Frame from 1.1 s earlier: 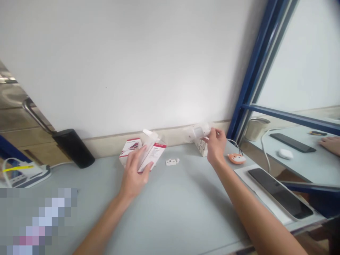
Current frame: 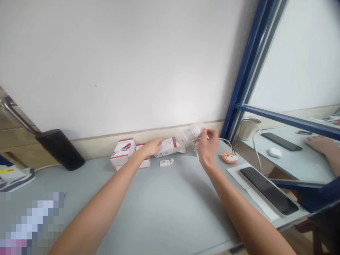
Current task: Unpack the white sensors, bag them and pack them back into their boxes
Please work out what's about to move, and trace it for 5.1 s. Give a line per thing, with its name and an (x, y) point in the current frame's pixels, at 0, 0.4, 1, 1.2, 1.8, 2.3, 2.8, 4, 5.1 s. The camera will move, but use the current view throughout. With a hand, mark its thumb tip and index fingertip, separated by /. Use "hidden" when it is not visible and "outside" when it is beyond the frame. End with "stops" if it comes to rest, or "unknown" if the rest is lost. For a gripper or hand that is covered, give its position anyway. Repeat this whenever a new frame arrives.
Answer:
white motion sensor with antenna: (192, 134) (184, 139) (153, 167) (150, 172) (150, 175) (148, 175) (150, 177) (158, 184) (154, 186)
clear plastic bag: (194, 134) (186, 139) (159, 159) (175, 146) (168, 146) (165, 145) stops
white and red sensor box: (168, 147) (172, 149) (159, 151) stops
left hand: (160, 146)/(167, 140) (164, 144)/(168, 139) (146, 167)/(153, 165) (147, 169)/(149, 165) (146, 170)/(152, 165) (143, 171)/(150, 165) (143, 173)/(155, 170) (151, 176)/(165, 184) (147, 180)/(161, 181)
right hand: (205, 129)/(204, 132) (197, 134)/(197, 136) (168, 143)/(170, 145) (184, 135)/(187, 137) (174, 148)/(177, 141) (172, 155)/(167, 156) (160, 158)/(161, 165) (203, 128)/(209, 131) (204, 124)/(208, 131)

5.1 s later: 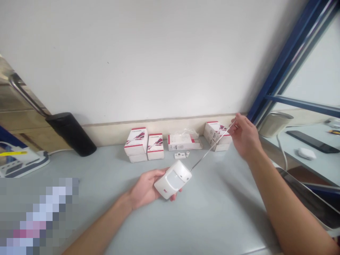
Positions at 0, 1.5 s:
white motion sensor with antenna: (173, 180) (167, 174)
left hand: (165, 172)/(181, 174) (161, 168)/(173, 169)
right hand: (235, 114)/(237, 123) (184, 151)/(190, 156)

